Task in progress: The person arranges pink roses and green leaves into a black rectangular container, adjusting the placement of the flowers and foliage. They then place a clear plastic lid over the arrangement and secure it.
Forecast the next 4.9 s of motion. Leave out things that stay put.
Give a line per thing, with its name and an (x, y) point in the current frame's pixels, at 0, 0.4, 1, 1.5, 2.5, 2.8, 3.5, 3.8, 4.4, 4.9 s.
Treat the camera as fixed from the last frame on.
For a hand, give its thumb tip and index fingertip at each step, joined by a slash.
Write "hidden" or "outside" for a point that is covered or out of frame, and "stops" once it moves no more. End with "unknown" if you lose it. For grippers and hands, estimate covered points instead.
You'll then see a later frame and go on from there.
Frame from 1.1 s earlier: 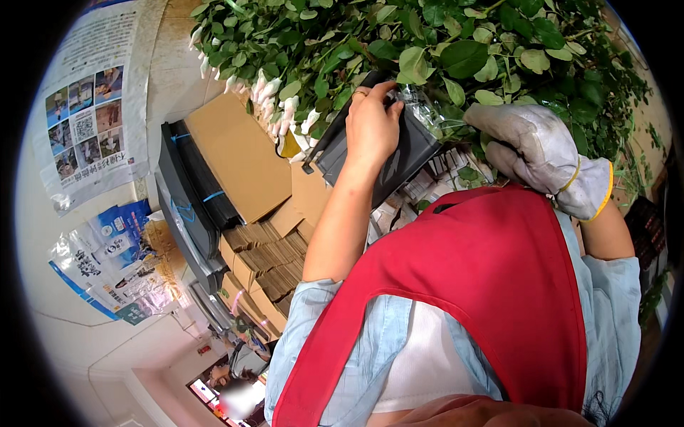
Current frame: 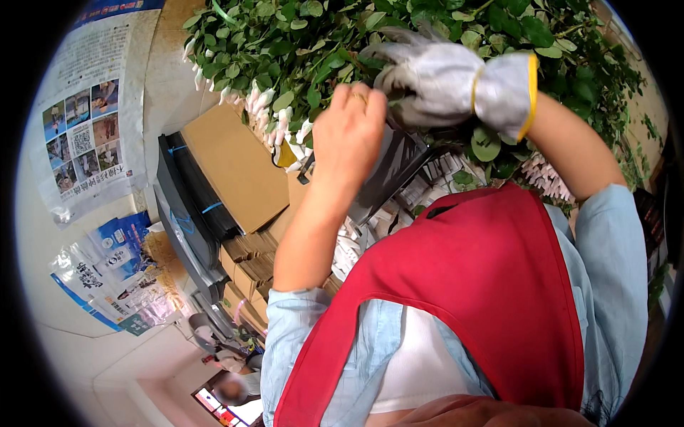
left hand: (371, 109)/(379, 104) (385, 92)/(386, 86) (365, 94)/(354, 70) (408, 282)/(406, 275) (378, 257)/(379, 236) (359, 51)/(355, 51) (338, 91)/(326, 69) (377, 265)/(375, 259) (387, 282)/(383, 274) (370, 254)/(376, 241)
right hand: (412, 103)/(386, 81) (415, 84)/(394, 67) (464, 166)/(461, 155) (389, 257)/(387, 252) (448, 215)/(437, 211) (446, 124)/(448, 131) (476, 186)/(465, 174) (467, 154)/(467, 146) (354, 309)/(350, 300) (396, 246)/(411, 237)

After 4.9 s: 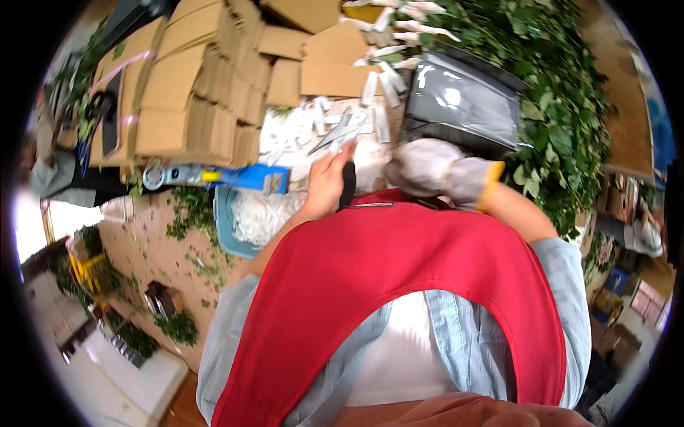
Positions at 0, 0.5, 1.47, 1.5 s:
black flower wrapper with clear plastic cover: (465, 101) (465, 101) (493, 108) (504, 103)
left hand: (346, 149)/(355, 146) (427, 71)/(412, 45) (383, 102)/(384, 97) (386, 101)/(386, 97)
right hand: (398, 167)/(409, 174) (495, 129)/(484, 114) (451, 125)/(446, 96) (469, 121)/(466, 88)

